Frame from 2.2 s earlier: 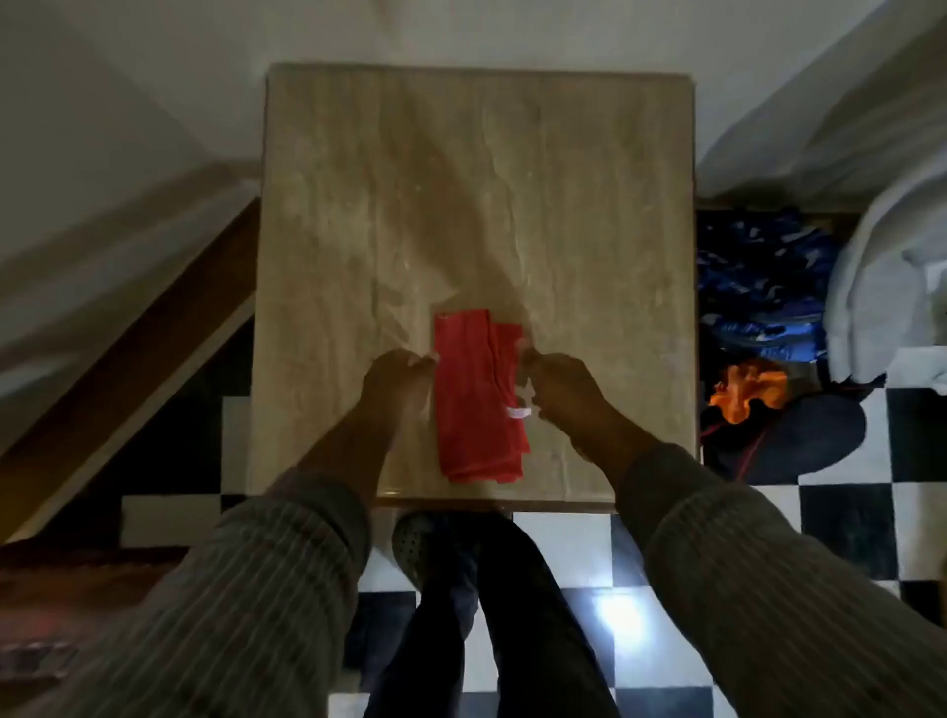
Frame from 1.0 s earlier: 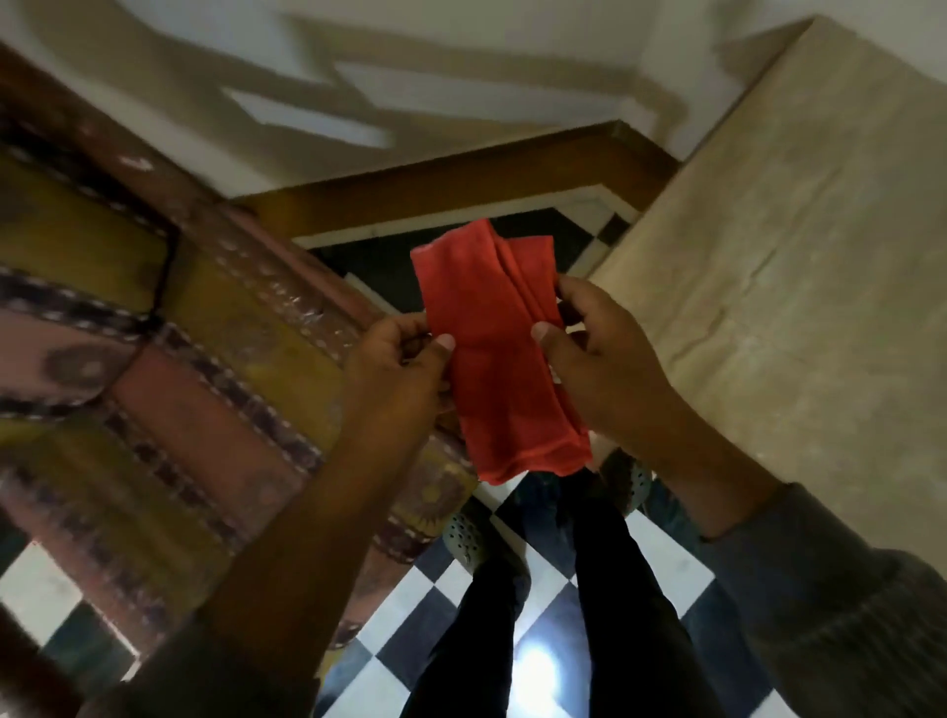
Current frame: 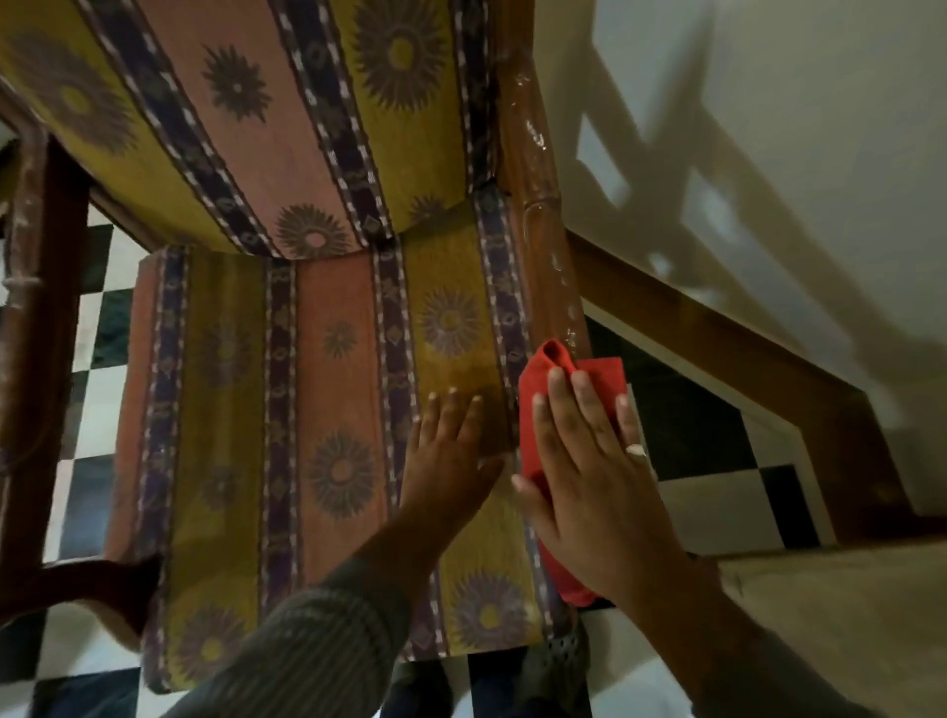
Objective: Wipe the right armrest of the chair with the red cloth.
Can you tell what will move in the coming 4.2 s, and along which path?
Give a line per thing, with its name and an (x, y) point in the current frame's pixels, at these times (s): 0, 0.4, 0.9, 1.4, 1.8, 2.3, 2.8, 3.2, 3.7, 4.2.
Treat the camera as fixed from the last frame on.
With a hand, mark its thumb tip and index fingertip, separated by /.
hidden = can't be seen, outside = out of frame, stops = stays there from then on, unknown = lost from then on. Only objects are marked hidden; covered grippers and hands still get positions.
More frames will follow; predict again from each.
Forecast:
folded red cloth: (574, 466) (578, 463) (580, 458) (580, 438) (582, 443) (569, 382) (563, 342) (563, 367) (559, 329) (551, 285)
right hand: (518, 473)/(545, 391) (552, 423)/(604, 358) (532, 420)/(569, 349) (519, 423)/(539, 350) (535, 412)/(578, 341) (506, 356)/(541, 280) (492, 324)/(523, 248) (498, 356)/(541, 271) (496, 313)/(564, 227) (475, 274)/(517, 186)

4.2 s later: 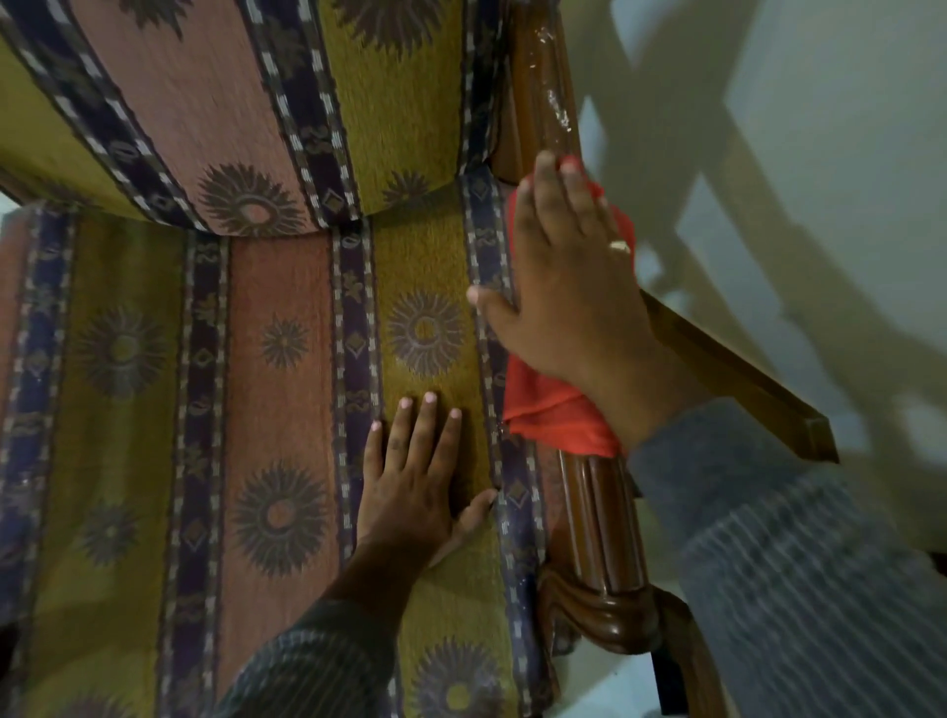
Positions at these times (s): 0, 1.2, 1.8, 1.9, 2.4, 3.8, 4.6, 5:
folded red cloth: (568, 308) (546, 176) (537, 140) (541, 132) (540, 131) (551, 161) (551, 163) (564, 216)
left hand: (489, 489)/(449, 414) (482, 352)/(453, 269) stops
right hand: (472, 284)/(535, 174) (453, 131)/(551, 31) (463, 100)/(526, 26) (456, 95)/(520, 8) (438, 109)/(519, 7) (463, 144)/(542, 35) (451, 153)/(527, 29) (510, 137)/(583, 54)

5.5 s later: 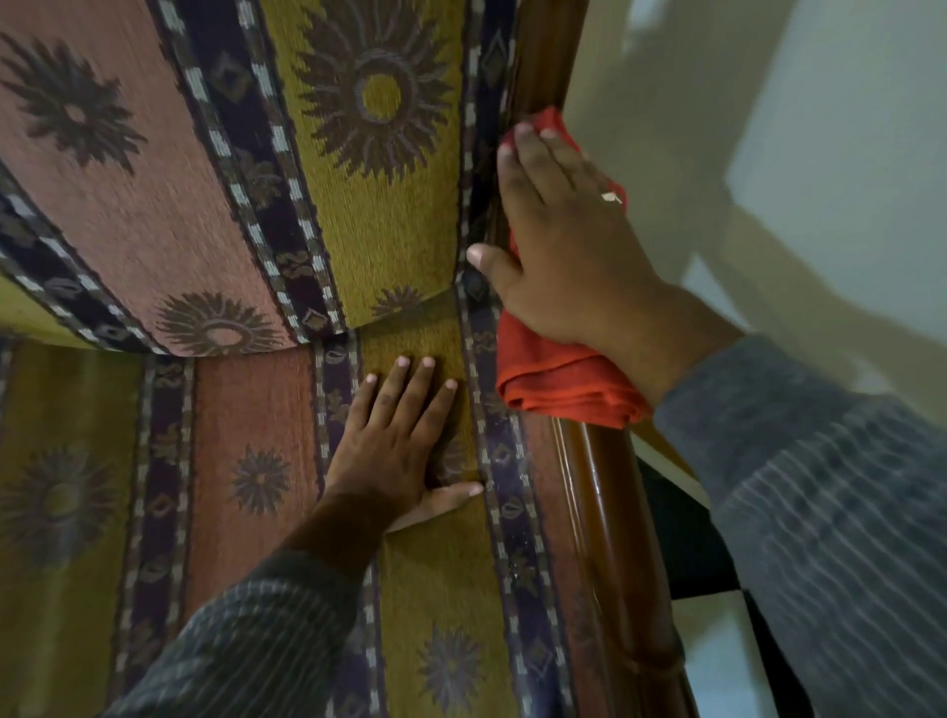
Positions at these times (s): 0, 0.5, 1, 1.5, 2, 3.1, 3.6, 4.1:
folded red cloth: (565, 272) (553, 262) (572, 372) (638, 664) (596, 479) outside outside outside
left hand: (483, 484)/(444, 385) (479, 483)/(443, 382) (480, 483)/(437, 376) (479, 546)/(439, 410) (490, 585)/(458, 444) (517, 656)/(472, 531) outside unknown
right hand: (472, 241)/(513, 134) (455, 235)/(528, 124) (470, 338)/(546, 220) (535, 601)/(617, 476) (501, 439)/(572, 319) outside/(653, 640) outside outside

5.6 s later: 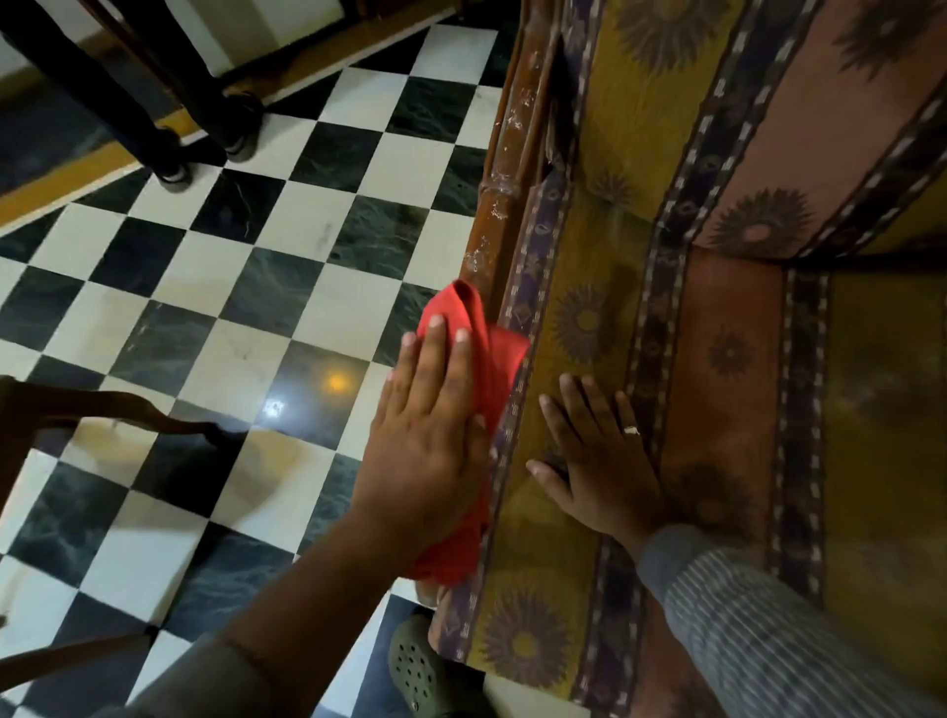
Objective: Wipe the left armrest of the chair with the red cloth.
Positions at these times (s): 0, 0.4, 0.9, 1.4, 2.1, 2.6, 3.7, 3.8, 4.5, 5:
folded red cloth: (459, 432) (457, 448) (459, 407) (486, 317) (515, 220) (516, 211) (525, 142) (526, 138) (531, 131) (529, 127)
left hand: (482, 408)/(454, 328) (510, 447)/(489, 370) (493, 382)/(452, 306) (515, 278)/(483, 203) (556, 183)/(539, 104) (552, 163)/(509, 102) (544, 105)/(498, 59) (565, 117)/(523, 45) (568, 104)/(539, 26) (576, 102)/(565, 27)
right hand: (531, 464)/(549, 398) (534, 462)/(552, 398) (533, 465)/(551, 400) (533, 464)/(553, 400) (523, 362)/(544, 301) (538, 289)/(567, 241) (534, 305)/(570, 240) stops

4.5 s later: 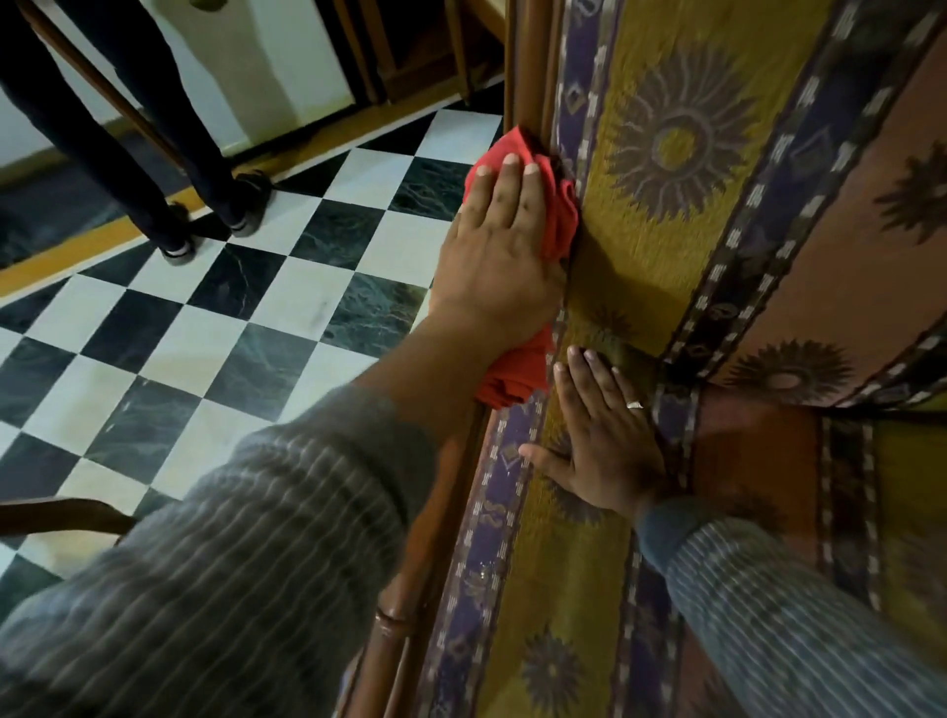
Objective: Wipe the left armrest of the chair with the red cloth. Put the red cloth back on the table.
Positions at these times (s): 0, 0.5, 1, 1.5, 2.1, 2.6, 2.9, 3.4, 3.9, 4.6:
folded red cloth: (515, 269) (514, 261) (493, 354) (464, 443) outside (417, 607) outside outside outside hidden
left hand: (557, 246)/(523, 161) (566, 240)/(553, 159) (536, 342)/(515, 249) (508, 410)/(489, 320) outside/(439, 624) (459, 593)/(447, 470) (417, 698)/(375, 557) (323, 683)/outside outside unknown
right hand: (523, 446)/(566, 365) (523, 446)/(566, 366) (522, 447)/(564, 369) (504, 507)/(554, 439) (492, 578)/(536, 514) (489, 573)/(539, 510) (525, 547)/(521, 522) (443, 682)/(484, 656) unknown

